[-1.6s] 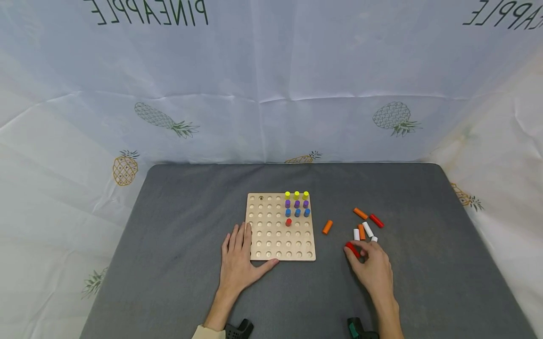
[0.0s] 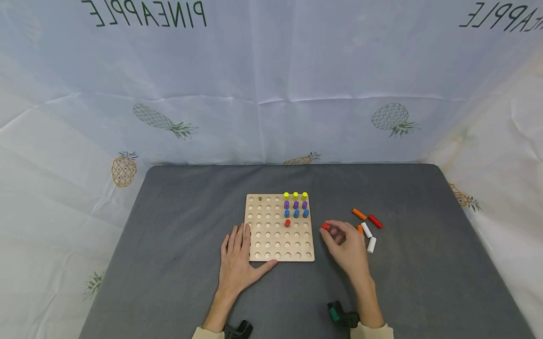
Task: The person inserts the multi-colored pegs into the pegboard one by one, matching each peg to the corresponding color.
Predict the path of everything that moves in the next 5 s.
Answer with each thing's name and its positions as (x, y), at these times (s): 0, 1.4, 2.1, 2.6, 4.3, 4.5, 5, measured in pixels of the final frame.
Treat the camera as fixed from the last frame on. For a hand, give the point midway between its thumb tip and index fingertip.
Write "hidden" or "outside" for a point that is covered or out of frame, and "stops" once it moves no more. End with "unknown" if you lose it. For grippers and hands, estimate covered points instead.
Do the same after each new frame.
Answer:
red peg: (326, 227) (303, 218) (298, 220) stops
right hand: (324, 230) (301, 222) (296, 224) (296, 224) (303, 224) (308, 223) (328, 219)

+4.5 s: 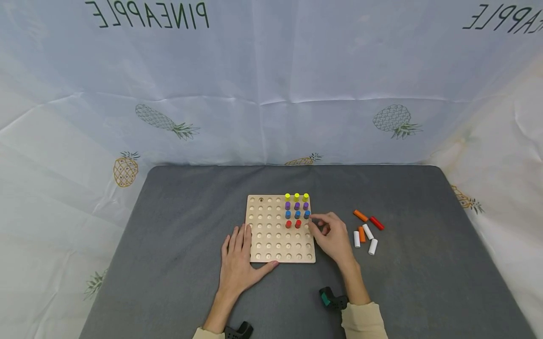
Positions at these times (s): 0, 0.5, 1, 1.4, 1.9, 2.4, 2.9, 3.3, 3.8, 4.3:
red peg: (377, 223) (377, 223) (377, 223) (378, 223) (378, 223) (378, 223) (377, 220) (370, 212) (359, 211) (350, 213)
right hand: (310, 224) (329, 220) (353, 217) (366, 217) (376, 220) (377, 223) (377, 219) (372, 214) (360, 215) (350, 216)

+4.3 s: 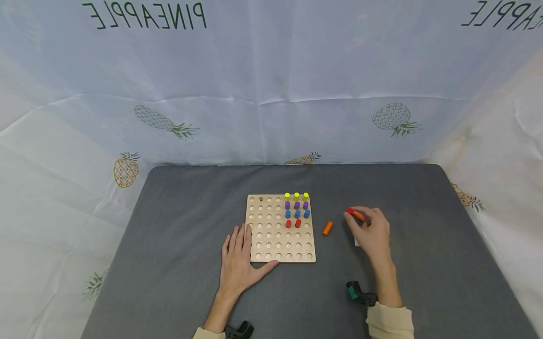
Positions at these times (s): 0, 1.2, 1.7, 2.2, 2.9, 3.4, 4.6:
red peg: (350, 212) (316, 218) (309, 221) stops
right hand: (350, 215) (315, 222) (308, 225) (307, 225) (307, 227) (317, 229) (324, 235)

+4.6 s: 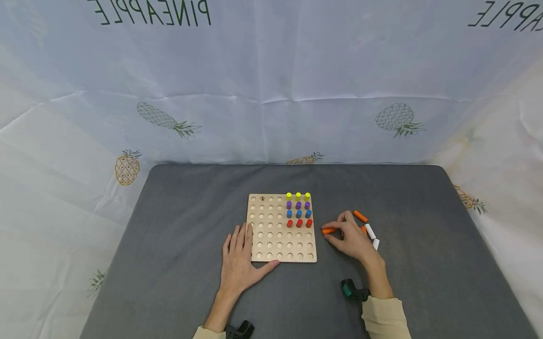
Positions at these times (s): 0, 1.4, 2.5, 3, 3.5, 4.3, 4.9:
orange peg: (328, 231) (320, 230) (308, 230) (301, 231) (294, 233) stops
right hand: (325, 235) (318, 236) (307, 237) (299, 238) (291, 239) stops

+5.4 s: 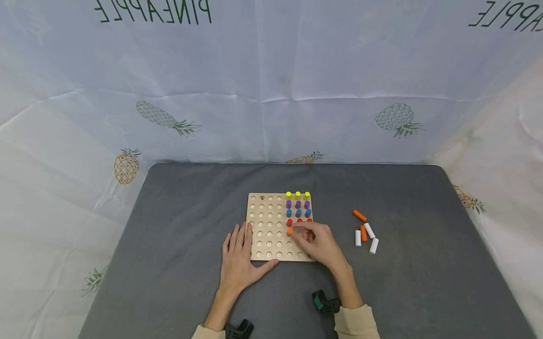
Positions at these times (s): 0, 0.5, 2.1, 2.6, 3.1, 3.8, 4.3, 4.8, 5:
orange peg: (364, 233) (364, 233) hidden (363, 230) (363, 230) (362, 230) (361, 227) (354, 223) (352, 222)
right hand: (290, 235) (310, 227) (365, 229) (365, 230) (362, 230) (361, 228) (361, 227) (355, 225) (352, 224)

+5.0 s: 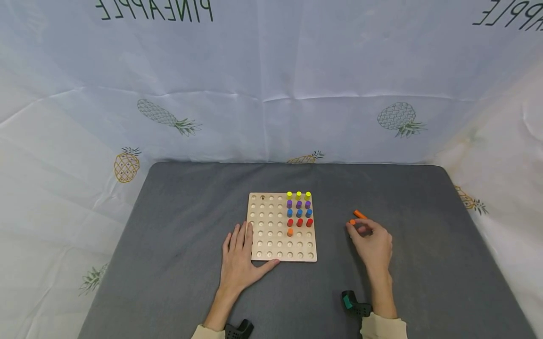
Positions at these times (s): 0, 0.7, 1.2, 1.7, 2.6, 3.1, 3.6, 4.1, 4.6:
orange peg: (353, 222) (338, 223) (325, 223) (313, 227) (300, 232) stops
right hand: (353, 225) (339, 226) (325, 229) (312, 232) (299, 236) (300, 235) (299, 237) (299, 236) (313, 230)

